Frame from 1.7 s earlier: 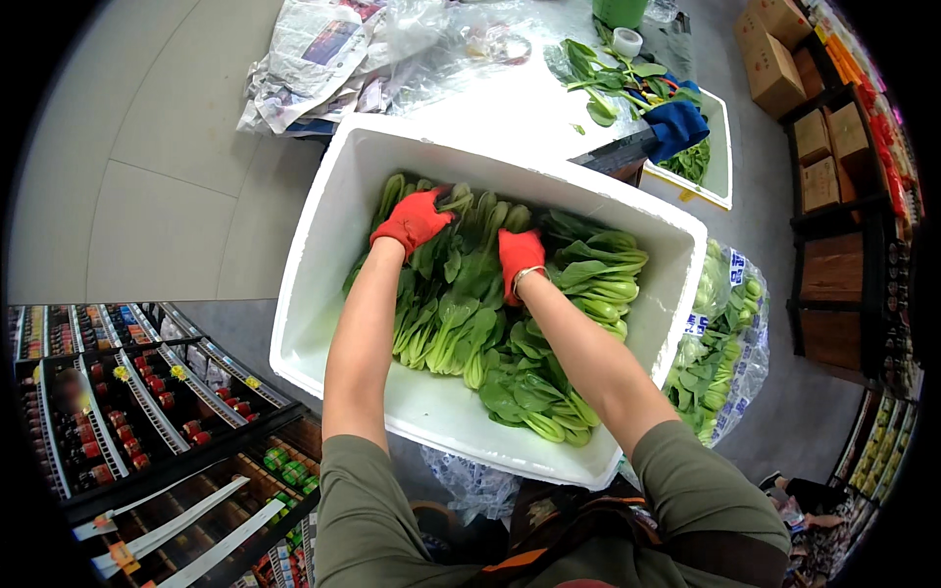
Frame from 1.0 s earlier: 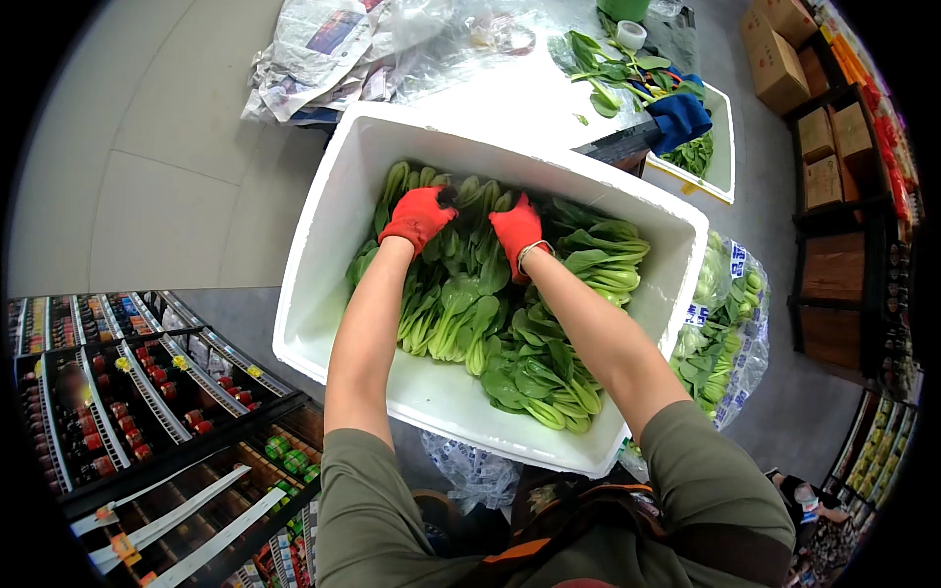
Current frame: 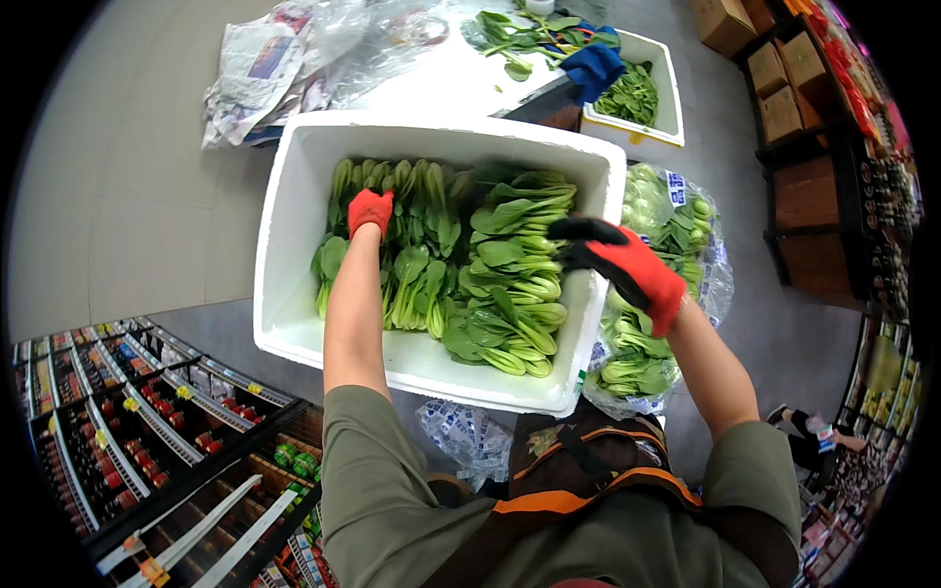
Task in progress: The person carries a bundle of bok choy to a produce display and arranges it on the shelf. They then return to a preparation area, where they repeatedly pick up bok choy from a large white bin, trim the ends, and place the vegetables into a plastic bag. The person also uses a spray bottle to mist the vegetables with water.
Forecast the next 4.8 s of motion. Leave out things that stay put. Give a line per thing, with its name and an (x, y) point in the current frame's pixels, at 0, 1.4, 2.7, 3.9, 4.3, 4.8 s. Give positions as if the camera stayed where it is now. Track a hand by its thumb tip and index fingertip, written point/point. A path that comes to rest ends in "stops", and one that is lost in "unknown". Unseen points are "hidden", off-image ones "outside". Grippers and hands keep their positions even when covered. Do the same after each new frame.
large bundle of bok choy: hidden (614, 368) (626, 370) (619, 380) (624, 388) (621, 393)
left hand: (391, 187)/(375, 192) (582, 361)/(564, 345) (628, 380)/(596, 378) (631, 387)/(601, 382) (638, 399)/(608, 393) (635, 402)/(611, 390)
right hand: (586, 243)/(562, 225) (627, 351)/(621, 323) (625, 355)/(612, 331) (628, 379)/(608, 344) (636, 388)/(611, 360) (633, 399)/(607, 374)

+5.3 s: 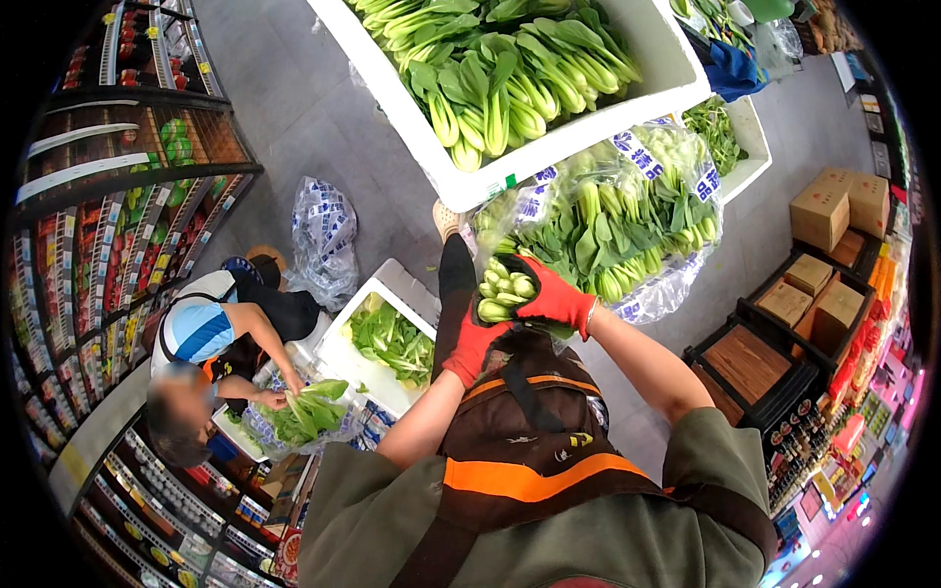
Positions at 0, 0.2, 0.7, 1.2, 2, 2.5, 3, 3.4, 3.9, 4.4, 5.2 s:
large bundle of bok choy: (509, 291) (514, 292) (523, 304) (548, 319) (523, 304) (520, 299) (547, 321) (578, 353) (569, 299) (554, 293) (681, 307)
left hand: (513, 322)/(493, 284) (517, 326)/(491, 284) (535, 336)/(495, 288) (541, 348)/(515, 304) (532, 333)/(499, 285) (530, 330)/(496, 286) (559, 352)/(526, 296) (575, 384)/(553, 320) (571, 331)/(533, 272) (563, 317)/(521, 266) (690, 347)/(693, 270)
right hand: (517, 315)/(506, 257) (523, 312)/(503, 255) (535, 326)/(511, 268) (551, 346)/(544, 287) (532, 322)/(509, 266) (530, 322)/(510, 272) (559, 352)/(543, 294) (583, 385)/(570, 318) (574, 320)/(563, 272) (557, 308)/(550, 261) (678, 288)/(664, 259)

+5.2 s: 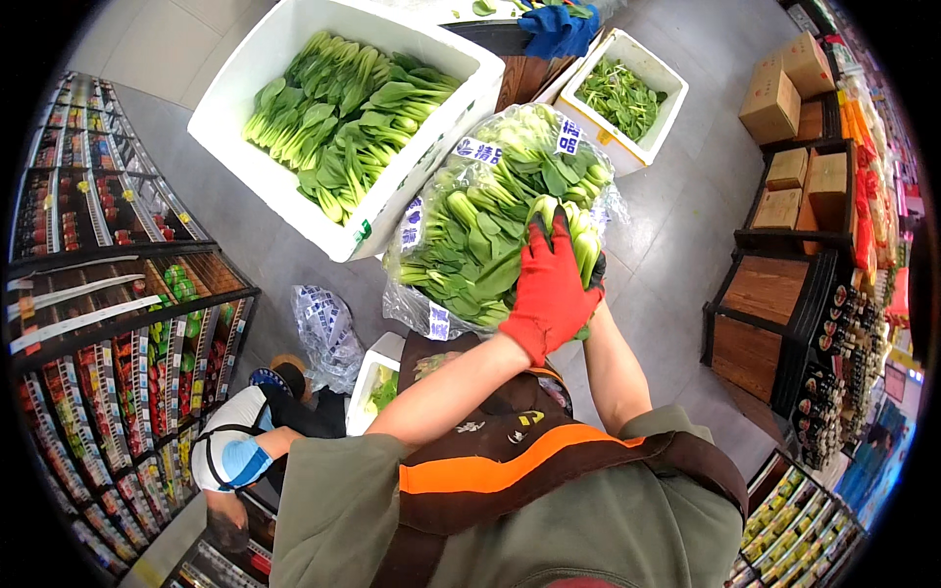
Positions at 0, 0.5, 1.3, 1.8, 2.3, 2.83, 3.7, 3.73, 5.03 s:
large bundle of bok choy: (569, 253) (535, 230) (401, 148) (284, 126) (315, 58) (326, 58) stops
small bunch of bok choy: hidden hidden hidden hidden hidden hidden (354, 67) (354, 67) (290, 167)
left hand: (595, 284)/(545, 213) (546, 198)/(511, 175) (398, 119)/(396, 94) (275, 111)/(290, 100) (313, 46)/(329, 37) (321, 41)/(328, 30) (342, 53)/(344, 37) (344, 50)/(343, 36) (303, 169)/(321, 154)
right hand: (582, 241)/(559, 223) (551, 182)/(527, 173) (430, 111)/(413, 114) (294, 104)/(301, 101) (328, 45)/(331, 53) (342, 49)/(373, 51) (375, 54)/(365, 52) (375, 55)/(365, 53) (278, 162)/(319, 135)

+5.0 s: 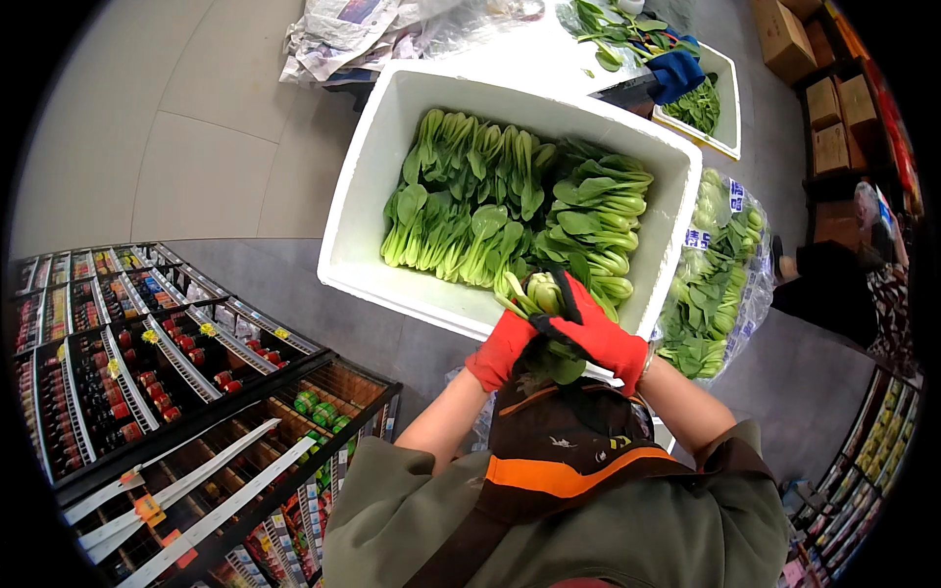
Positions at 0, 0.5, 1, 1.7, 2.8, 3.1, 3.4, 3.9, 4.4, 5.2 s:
small bunch of bok choy: (538, 315) (446, 220) (483, 243) (476, 239) (491, 247) (501, 249) (488, 246) (553, 263) (553, 263) hidden
left hand: (551, 311)/(550, 284) (455, 229)/(472, 198) (482, 270)/(500, 278) (452, 246)/(465, 248) (476, 263)/(473, 232) (502, 260)/(502, 232) (505, 260)/(505, 251) (491, 249)/(478, 224) (722, 357)/(711, 359) (737, 314)/(724, 301)
right hand: (544, 322)/(554, 269) (581, 254)/(576, 229) (593, 290)/(590, 271) (596, 295)/(592, 278) (636, 326)/(623, 306) (674, 349)/(664, 329) (715, 378)/(704, 364) (771, 363)/(760, 355) (783, 340)/(773, 355) (831, 217)/(822, 220)

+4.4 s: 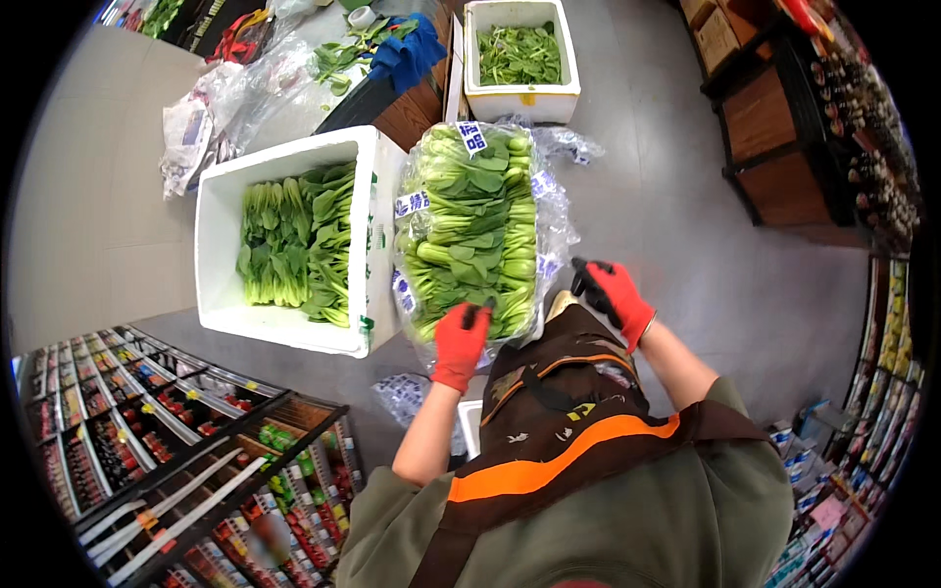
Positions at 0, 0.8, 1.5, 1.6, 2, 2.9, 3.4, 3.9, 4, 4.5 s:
green spray bottle: hidden hidden outside outside outside (242, 38) (223, 130) (222, 141) (228, 139) (216, 147)
left hand: (482, 309)/(476, 314) (548, 255)/(524, 247) (541, 198)/(510, 210) (542, 189)/(519, 201) (549, 187)/(542, 196) (453, 159)/(443, 181) (512, 167)/(510, 188) (511, 190)/(508, 209) (507, 189)/(502, 208) (506, 185)/(502, 205)
right hand: (580, 265)/(576, 288) (639, 88)/(630, 99) outside outside outside (187, 50)/(201, 49) (196, 191)/(202, 181) (184, 198)/(192, 189) (193, 195)/(200, 186) (178, 203)/(189, 195)

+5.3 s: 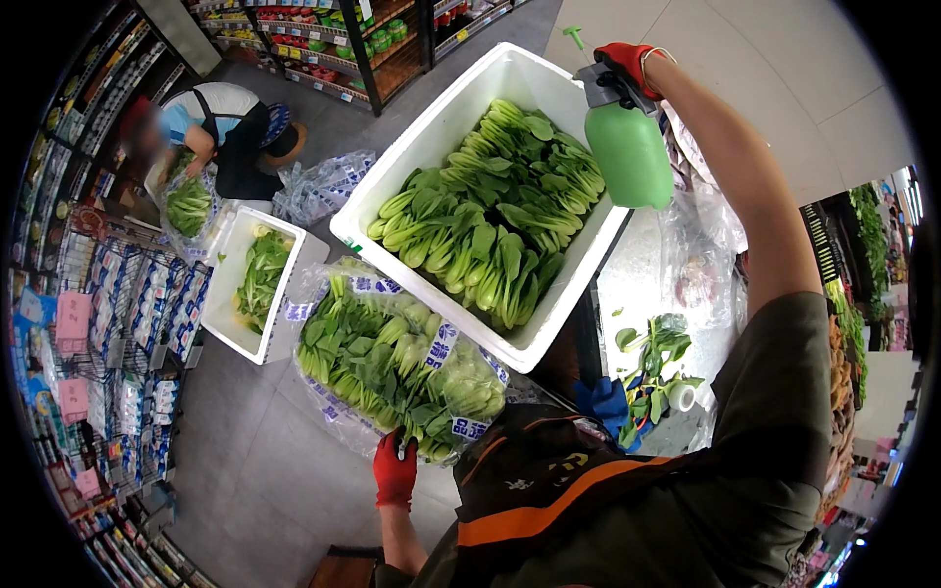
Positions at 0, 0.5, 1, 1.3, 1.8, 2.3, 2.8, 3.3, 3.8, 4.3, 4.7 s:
green spray bottle: (626, 144) (604, 163) (612, 193) (617, 162) (627, 184) (666, 245) (678, 265) (686, 266) (664, 277) stops
left hand: (415, 443)/(401, 429) (409, 436)/(397, 422) (416, 439)/(404, 426) (410, 447)/(400, 435) (410, 448)/(401, 435) (424, 449)/(414, 436) (431, 453)/(420, 438) (438, 456)/(426, 442) (427, 455)/(413, 441) (458, 404)/(434, 382) (518, 392)/(488, 367)
right hand: (593, 57)/(597, 74) (580, 70)/(585, 86) (583, 90)/(583, 107) (599, 67)/(599, 86) (623, 84)/(627, 102) (671, 148)/(669, 165) (699, 192)/(686, 204) (730, 205)/(713, 183) (722, 255)/(710, 242) (723, 285)/(715, 272) (543, 435)/(533, 406)

